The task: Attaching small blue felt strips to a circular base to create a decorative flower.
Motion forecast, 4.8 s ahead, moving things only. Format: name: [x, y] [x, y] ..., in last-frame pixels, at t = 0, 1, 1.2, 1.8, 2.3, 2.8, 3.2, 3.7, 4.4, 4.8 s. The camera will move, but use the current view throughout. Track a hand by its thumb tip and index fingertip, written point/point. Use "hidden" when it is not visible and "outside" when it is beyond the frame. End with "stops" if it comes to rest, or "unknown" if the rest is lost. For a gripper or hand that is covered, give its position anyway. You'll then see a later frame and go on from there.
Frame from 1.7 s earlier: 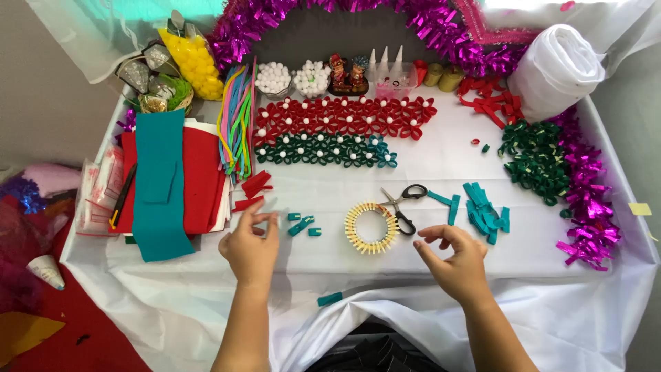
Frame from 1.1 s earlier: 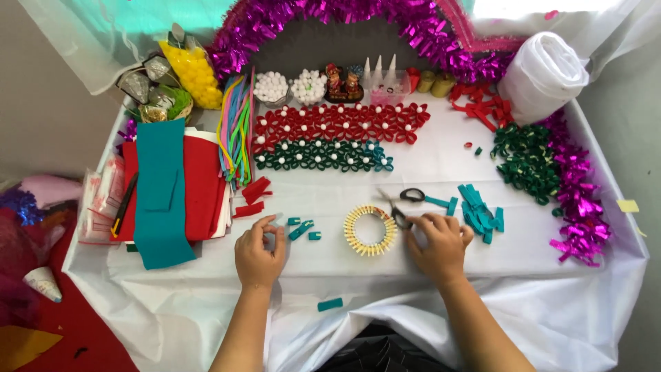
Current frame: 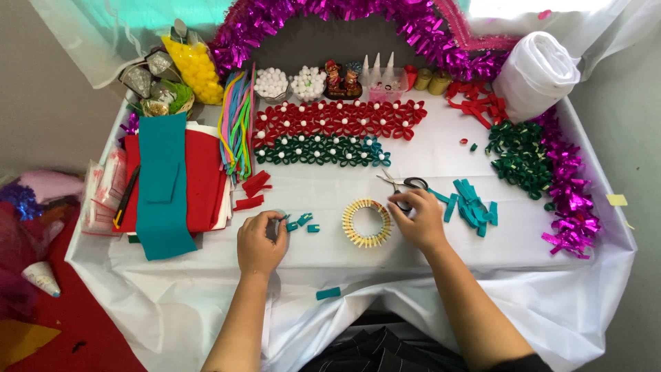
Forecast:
small teal felt strip: [283, 217] [315, 213] [324, 212] [357, 235] [356, 239] [353, 248] [350, 232] [347, 165] [364, 140] [380, 159]
left hand: [283, 223]/[280, 220] [271, 219]/[279, 220] [333, 215]/[336, 207] [383, 260]/[371, 247] [379, 263]/[370, 260] [378, 273]/[366, 269] [383, 259]/[368, 251] [381, 187]/[367, 185] [389, 168]/[376, 165] [401, 199]/[393, 185]
right hand: [387, 205]/[391, 198] [386, 194]/[384, 191] [386, 204]/[383, 199] [394, 246]/[391, 243] [390, 268]/[382, 262] [389, 277]/[380, 273] [395, 255]/[378, 251] [400, 207]/[378, 187] [396, 163]/[396, 154] [412, 178]/[413, 187]

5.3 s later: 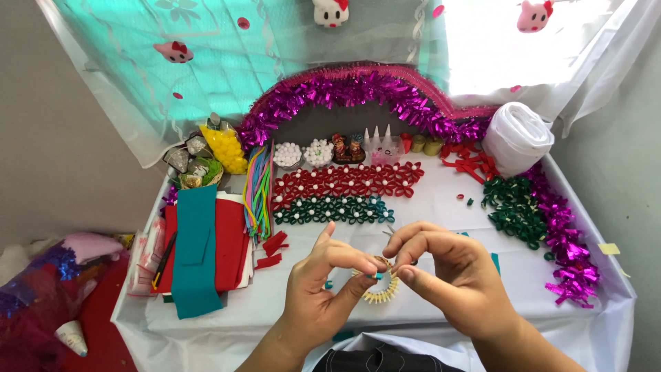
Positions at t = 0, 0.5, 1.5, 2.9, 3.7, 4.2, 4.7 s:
small teal felt strip: [377, 275] [375, 279] [370, 287] [283, 264] [335, 274] [345, 281] [347, 286]
small teal felt strip: hidden hidden hidden hidden [363, 261] [359, 276] [359, 278]
left hand: [373, 272]/[371, 272] [380, 296]/[380, 301] [366, 283]/[367, 280] [276, 265]/[277, 267] [326, 274]/[332, 282] [335, 282]/[343, 288] [335, 281]/[341, 288]
right hand: [398, 266]/[399, 277] [386, 291]/[391, 298] [373, 281]/[402, 274] [304, 278]/[305, 271] [363, 264]/[361, 246] [359, 284]/[356, 268] [355, 287]/[352, 269]

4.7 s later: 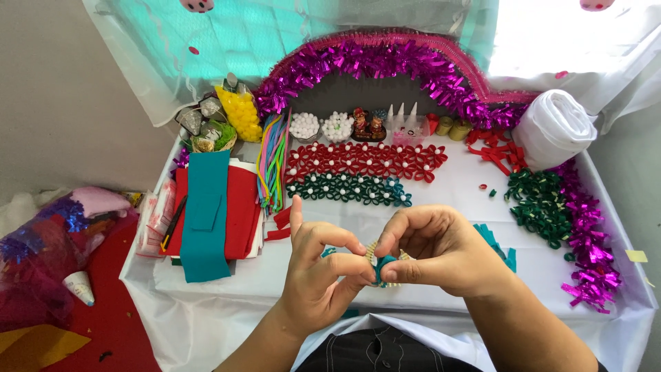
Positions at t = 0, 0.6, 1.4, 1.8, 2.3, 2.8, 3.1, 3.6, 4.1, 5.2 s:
small teal felt strip: [377, 275] [371, 265] [380, 257] [386, 254] [383, 257] [383, 260] [377, 266] [380, 277] [358, 247] [352, 244]
small teal felt strip: [385, 266] [376, 262] [385, 255] [390, 253] [389, 256] [385, 256] [379, 265] [381, 276] [360, 246] [352, 243]
left hand: [365, 269]/[369, 276] [367, 272]/[374, 276] [372, 259]/[372, 259] [375, 258]/[376, 258] [384, 262]/[376, 255] [386, 290]/[369, 229] [384, 279]/[376, 261] [376, 268]/[376, 270] [348, 246]/[348, 250] [344, 243]/[344, 238]
right hand: [385, 276]/[382, 257] [374, 276]/[357, 251] [383, 263]/[398, 236] [392, 260]/[417, 245] [396, 265]/[432, 252] [396, 257]/[423, 236] [387, 258]/[405, 238] [386, 267]/[385, 239] [396, 233]/[396, 231] [392, 235]/[390, 239]

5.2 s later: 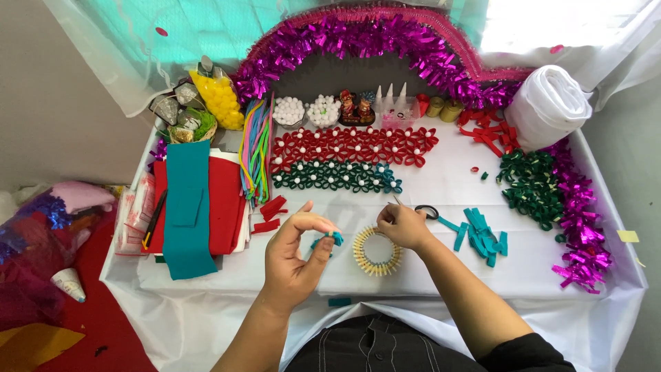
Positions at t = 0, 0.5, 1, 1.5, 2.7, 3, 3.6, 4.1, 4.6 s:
small teal felt strip: [337, 239] [332, 220] [364, 225] [362, 230] [357, 237] [358, 237] [362, 242] [366, 237] [380, 261]
small teal felt strip: [338, 238] [333, 219] [364, 223] [361, 228] [356, 235] [358, 236] [361, 239] [365, 234] [381, 260]
left hand: [329, 238]/[329, 233] [322, 225]/[330, 226] [373, 244]/[364, 236] [373, 249]/[361, 241] [367, 253]/[356, 249] [367, 252]/[357, 248] [371, 255]/[359, 253] [366, 248]/[365, 246] [373, 263]/[372, 264]
right hand: [383, 222]/[381, 226] [396, 203]/[391, 204] [382, 238]/[380, 237] [378, 243]/[374, 243] [371, 253]/[372, 246] [368, 254]/[370, 253] [373, 253]/[373, 254] [395, 243]/[398, 253] [390, 254]/[395, 260]

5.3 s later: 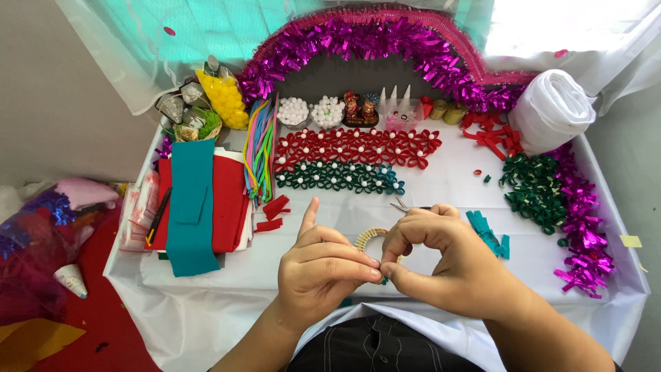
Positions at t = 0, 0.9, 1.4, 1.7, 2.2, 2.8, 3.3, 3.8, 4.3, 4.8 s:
small teal felt strip: [383, 279] [361, 258] [309, 252] [308, 250] [331, 252] [341, 258] [343, 261] [343, 260] [343, 258] [345, 253]
small teal felt strip: [384, 279] [361, 256] [310, 250] [309, 248] [332, 250] [341, 256] [343, 260] [343, 259] [343, 257] [346, 252]
small teal felt strip: hidden [322, 252] [328, 236] [330, 229] [333, 221] [350, 254] [346, 250] stops
left hand: [370, 272]/[376, 276] [353, 264]/[359, 269] [300, 258]/[297, 260] [300, 255]/[299, 259] [320, 254]/[320, 256] [322, 269]/[338, 270] [330, 266]/[341, 271] [331, 263]/[342, 268] [329, 264]/[341, 265] [339, 263]/[343, 262]
right hand: [384, 270]/[391, 273] [366, 259]/[378, 238] [321, 245]/[309, 238] [314, 258]/[315, 242] [330, 222]/[333, 220] [356, 259]/[356, 243] [349, 259]/[355, 221] [347, 256]/[360, 221] [347, 256]/[366, 221] [343, 258]/[352, 237]

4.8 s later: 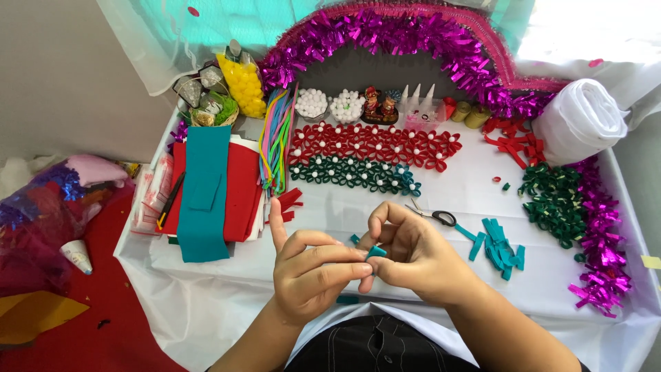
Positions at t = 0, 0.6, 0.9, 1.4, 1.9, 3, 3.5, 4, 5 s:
small teal felt strip: [371, 257] [372, 273] [373, 274] [374, 255] [378, 259] [332, 228] [336, 230] [351, 219] [363, 231]
small teal felt strip: [372, 256] [372, 272] [373, 273] [375, 254] [379, 258] [333, 228] [337, 230] [352, 219] [364, 230]
small teal felt strip: [377, 252] [372, 268] [370, 261] [377, 253] [382, 259] [333, 229] [337, 231] [353, 220] [365, 232]
left hand: [365, 267]/[369, 267] [362, 283]/[367, 284] [366, 280]/[371, 281] [372, 266]/[366, 249] [376, 268]/[374, 252] [325, 225]/[333, 220] [334, 233]/[334, 224] [360, 234]/[353, 213] [372, 251]/[363, 228]
right hand: [367, 262]/[377, 240] [376, 267]/[363, 239] [371, 268]/[371, 237] [379, 265]/[383, 248] [384, 271]/[392, 253] [394, 232]/[391, 225] [391, 233]/[390, 230] [387, 233]/[383, 227] [382, 254]/[376, 247]

